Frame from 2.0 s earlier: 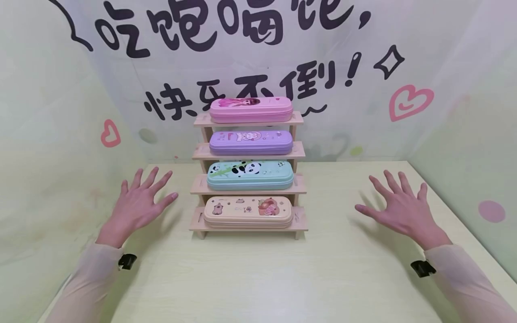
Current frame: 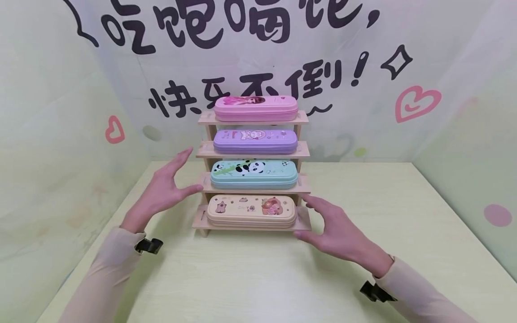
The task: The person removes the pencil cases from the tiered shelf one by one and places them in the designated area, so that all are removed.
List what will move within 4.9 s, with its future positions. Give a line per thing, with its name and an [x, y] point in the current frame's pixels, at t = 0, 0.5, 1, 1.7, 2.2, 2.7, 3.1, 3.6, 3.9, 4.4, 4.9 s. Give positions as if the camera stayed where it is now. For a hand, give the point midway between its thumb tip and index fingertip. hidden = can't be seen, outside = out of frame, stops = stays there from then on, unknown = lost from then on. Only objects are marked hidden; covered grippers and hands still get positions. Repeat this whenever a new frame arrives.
beige cartoon pencil case: [251, 210] [251, 210] [251, 210] [249, 211] [253, 212] [253, 213] [253, 213] [255, 214] [258, 215] [265, 216] [282, 214]
right hand: [299, 215] [288, 214] [282, 213] [279, 213] [281, 213] [281, 215] [280, 213] [282, 216] [285, 215] [294, 215] [313, 214]

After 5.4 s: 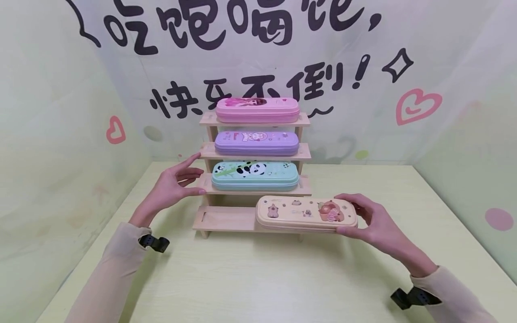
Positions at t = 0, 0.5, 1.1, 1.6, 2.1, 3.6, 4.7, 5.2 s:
beige cartoon pencil case: [306, 213] [327, 211] [353, 199] [363, 185] [367, 177] [355, 180] stops
right hand: [338, 214] [360, 212] [387, 201] [397, 187] [398, 180] [382, 178] stops

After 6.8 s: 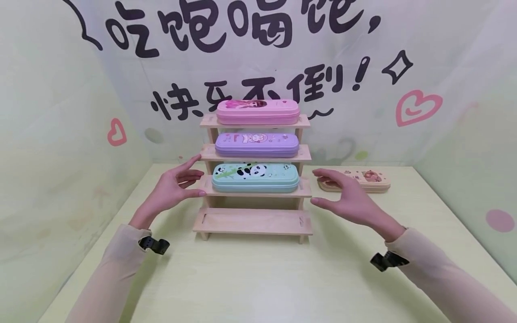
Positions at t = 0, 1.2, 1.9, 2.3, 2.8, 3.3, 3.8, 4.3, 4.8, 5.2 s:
mint green panda pencil case: [255, 177] [254, 178] [253, 179] [258, 181] [260, 181] [261, 182] [262, 182] [266, 183] [279, 183] [290, 186]
right hand: [314, 187] [289, 180] [283, 179] [288, 180] [290, 181] [289, 181] [291, 182] [297, 182] [311, 183] [323, 187]

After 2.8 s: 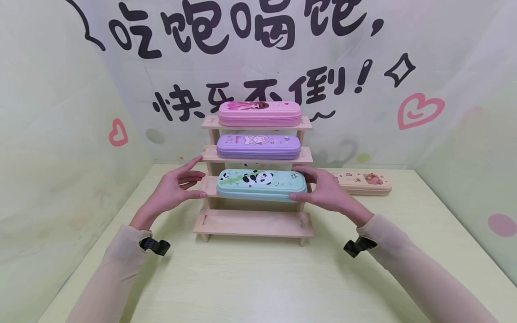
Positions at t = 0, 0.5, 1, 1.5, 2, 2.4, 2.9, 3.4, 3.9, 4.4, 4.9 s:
mint green panda pencil case: [262, 183] [262, 183] [264, 184] [268, 185] [280, 185] [291, 188] [312, 195] [340, 194] [366, 197] [377, 204] [374, 206]
right hand: [291, 183] [291, 183] [292, 184] [298, 184] [313, 185] [325, 189] [347, 195] [376, 197] [405, 200] [414, 208] [407, 208]

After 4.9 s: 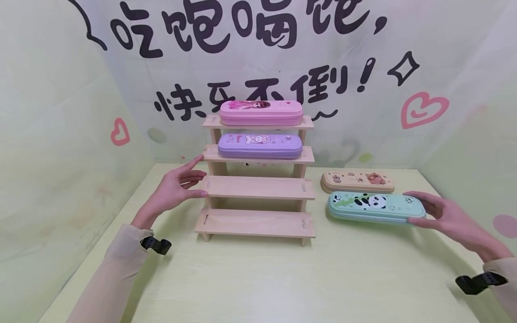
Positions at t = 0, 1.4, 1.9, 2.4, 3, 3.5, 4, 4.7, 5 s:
mint green panda pencil case: [376, 206] [369, 204] [370, 204] [370, 203] [369, 204] [341, 201] stops
right hand: [410, 208] [401, 204] [401, 204] [401, 203] [402, 203] [405, 195] [363, 184] [310, 155] [300, 148]

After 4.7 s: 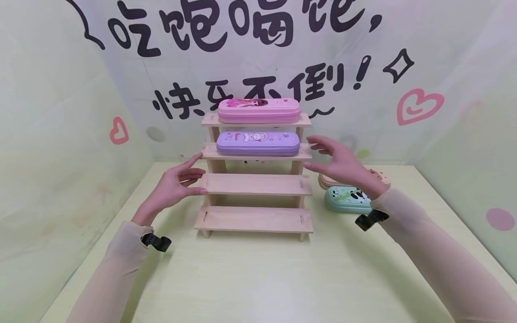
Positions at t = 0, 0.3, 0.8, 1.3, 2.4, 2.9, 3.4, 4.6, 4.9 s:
purple cartoon pencil case: [258, 143] [258, 143] [258, 143] [257, 144] [260, 145] [261, 146] [261, 146] [269, 152] [275, 154]
right hand: [307, 152] [298, 145] [294, 144] [292, 145] [289, 145] [289, 144] [290, 145] [299, 150] [306, 154]

